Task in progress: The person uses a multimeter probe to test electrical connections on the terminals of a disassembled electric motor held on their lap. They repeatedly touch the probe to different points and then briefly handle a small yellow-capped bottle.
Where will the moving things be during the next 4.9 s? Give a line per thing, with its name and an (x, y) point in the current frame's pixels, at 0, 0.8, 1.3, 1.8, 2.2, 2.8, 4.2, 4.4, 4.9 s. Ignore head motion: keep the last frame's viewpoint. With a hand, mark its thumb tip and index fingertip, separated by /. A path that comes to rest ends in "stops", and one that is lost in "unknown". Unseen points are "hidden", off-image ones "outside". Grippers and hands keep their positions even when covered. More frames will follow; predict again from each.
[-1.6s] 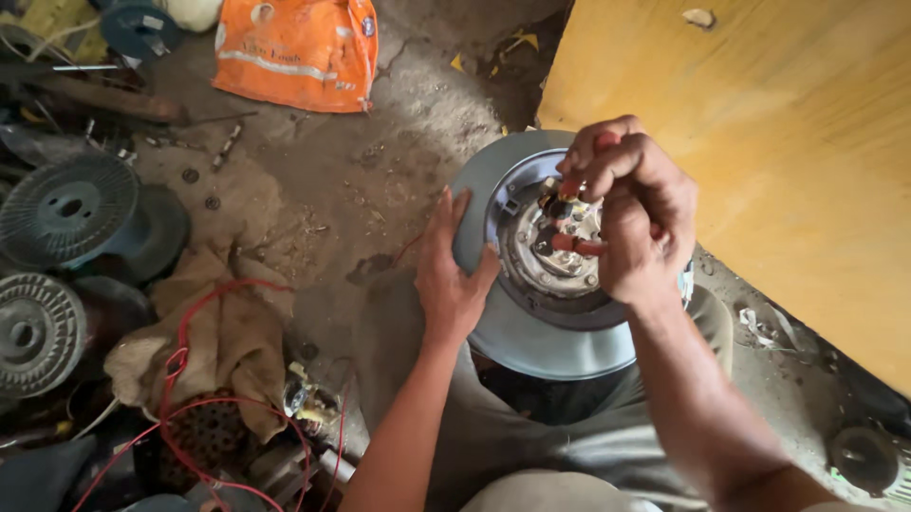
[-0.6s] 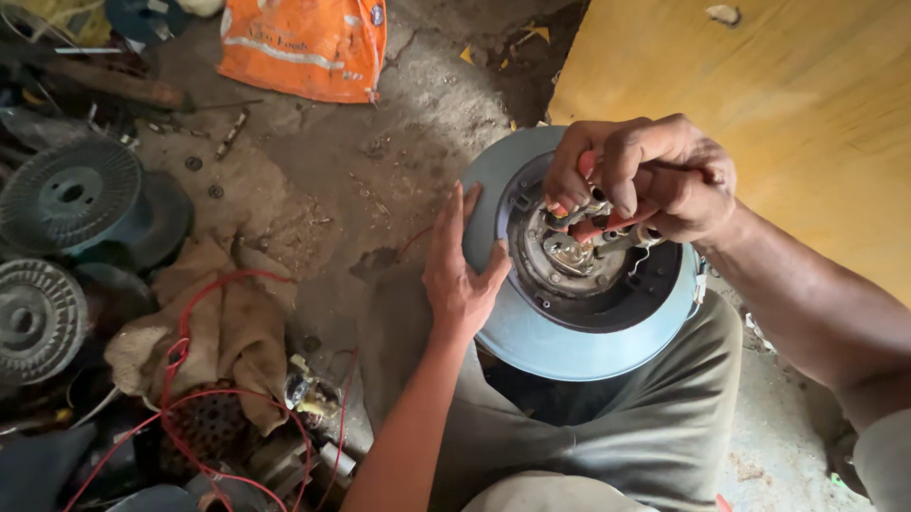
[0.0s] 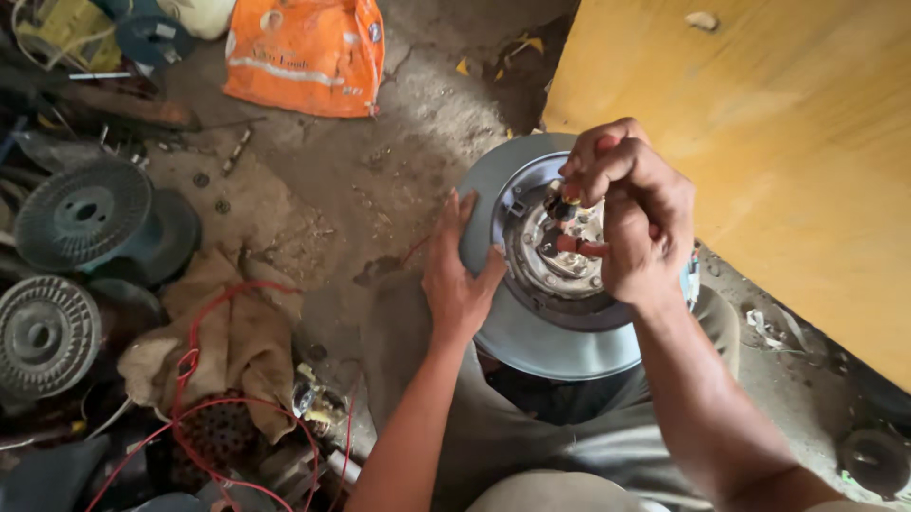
red-handled pliers: (564, 228) (564, 229) (563, 220) (584, 244) (634, 229) (638, 233) (631, 227) (631, 221) (641, 220)
round blue-grey appliance with exposed wiring: (572, 256) (571, 258) (572, 251) (577, 270) (573, 277) (577, 281) (581, 275) stops
right hand: (613, 199)/(589, 210) (618, 208)/(615, 225) (620, 190)/(607, 209) (631, 224)/(591, 191) (817, 146)/(773, 70) (748, 190)/(692, 142) (694, 188)/(687, 188) (695, 156)/(692, 153) (746, 185)/(699, 160)

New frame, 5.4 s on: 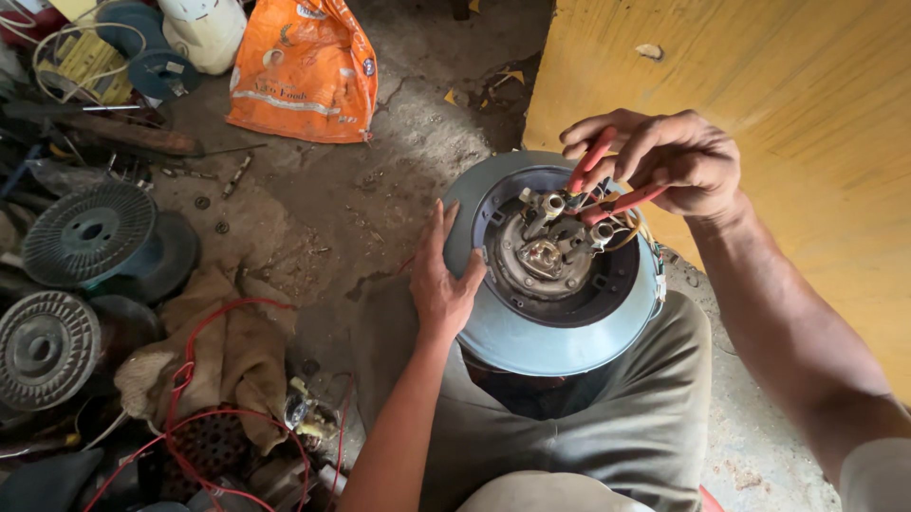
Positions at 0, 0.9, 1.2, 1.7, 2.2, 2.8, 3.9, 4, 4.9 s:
round blue-grey appliance with exposed wiring: (549, 262) (548, 257) (548, 257) (548, 256) (547, 264) (546, 258) (543, 244) stops
right hand: (666, 180)/(626, 177) (664, 152)/(654, 164) (663, 147)/(649, 163) (639, 151)/(637, 174) (633, 163)/(631, 168) (663, 162)/(657, 179) (642, 162)/(640, 189) (644, 165)/(641, 192) (668, 180)/(648, 200)

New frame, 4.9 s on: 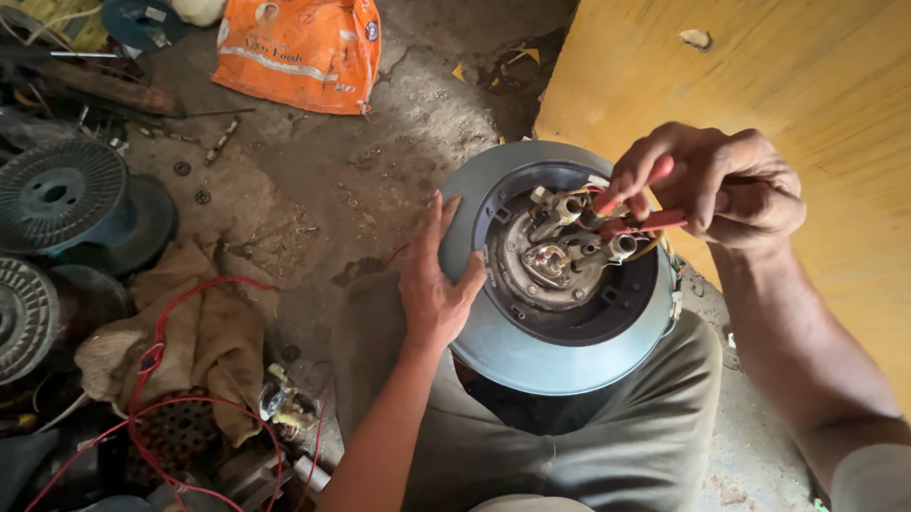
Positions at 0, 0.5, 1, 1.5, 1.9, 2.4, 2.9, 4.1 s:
red-handled pliers: (609, 220) (601, 214) (599, 215) (601, 233) (606, 238) (596, 238) (600, 224) (614, 226)
round blue-grey appliance with exposed wiring: (555, 267) (550, 260) (551, 259) (553, 281) (553, 291) (553, 286) (558, 279) (564, 282)
right hand: (723, 213)/(696, 234) (690, 205)/(684, 213) (697, 195)/(680, 215) (681, 192)/(679, 223) (690, 194)/(680, 194) (701, 207)/(680, 213) (689, 173)/(663, 181) (737, 188)/(731, 194)

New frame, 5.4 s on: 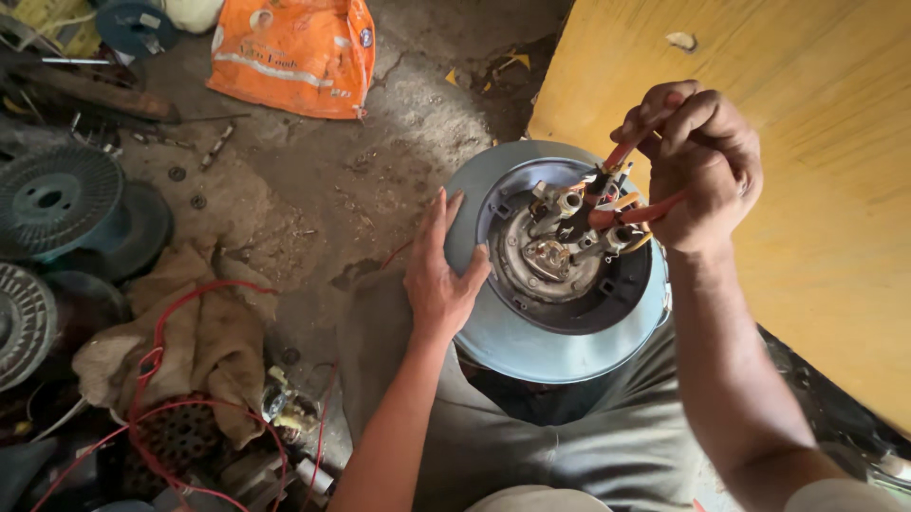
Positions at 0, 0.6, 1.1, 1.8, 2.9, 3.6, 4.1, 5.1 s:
red-handled pliers: (599, 205) (600, 198) (591, 187) (595, 194) (596, 193) (598, 210) (596, 211) (602, 218)
right hand: (681, 154)/(675, 161) (701, 149)/(692, 172) (680, 132)/(658, 151) (701, 149)/(637, 142) (680, 154)/(659, 162) (677, 179)/(669, 180) (701, 187)/(681, 197) (703, 160)/(684, 176)

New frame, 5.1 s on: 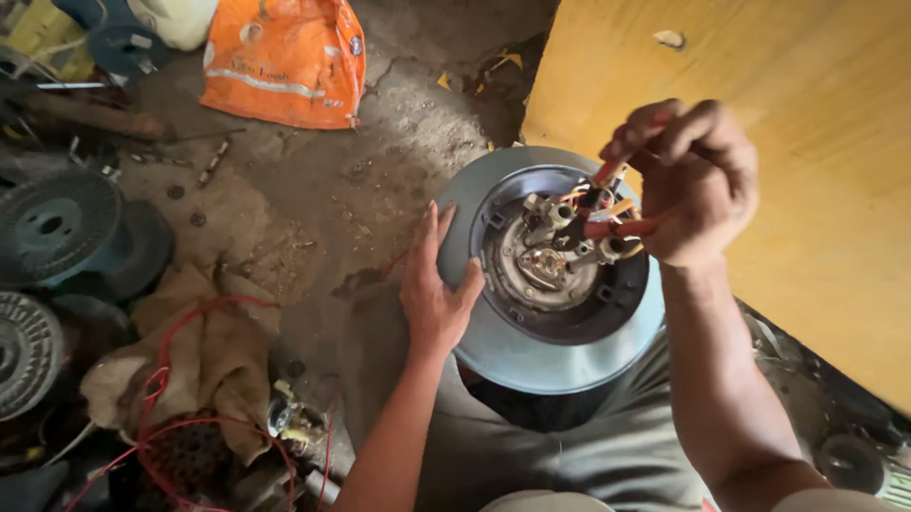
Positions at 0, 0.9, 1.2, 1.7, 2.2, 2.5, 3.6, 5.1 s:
red-handled pliers: (591, 216) (598, 208) (590, 199) (605, 197) (617, 212) (716, 206) (593, 293) (591, 293)
round blue-grey appliance with exposed wiring: (548, 269) (559, 264) (550, 252) (557, 251) (552, 282) (550, 291) (543, 298) (552, 288)
right hand: (689, 150)/(671, 168) (698, 169)/(686, 181) (689, 151)/(674, 182) (708, 171)/(682, 174) (739, 143)/(726, 133) (906, 157)/outside (656, 259)/(619, 246) (669, 248)/(657, 265)

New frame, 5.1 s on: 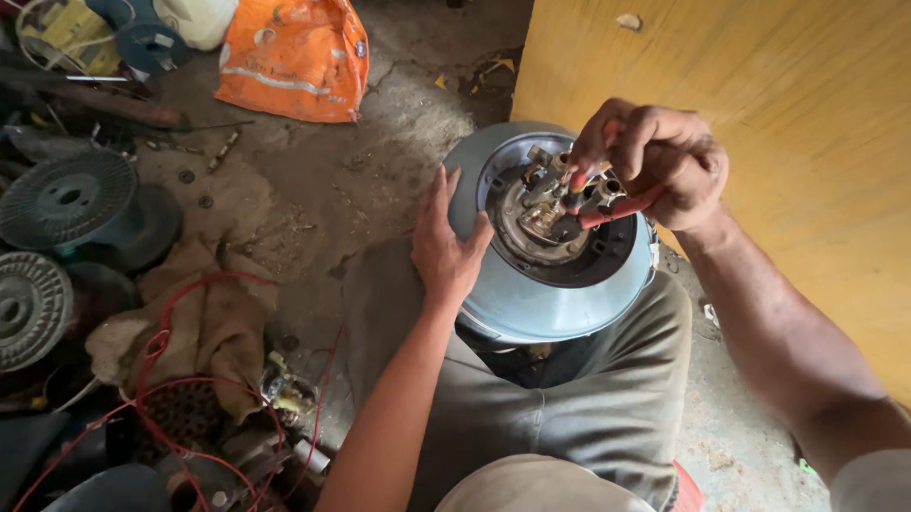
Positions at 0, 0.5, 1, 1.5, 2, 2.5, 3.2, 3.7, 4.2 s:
right hand: (646, 165)/(636, 179) (625, 181)/(601, 174) (649, 182)/(643, 201) (656, 161)/(640, 169) (647, 184)/(642, 195) (633, 167)/(587, 115) (645, 166)/(606, 142) (626, 187)/(609, 146) (648, 194)/(591, 196)

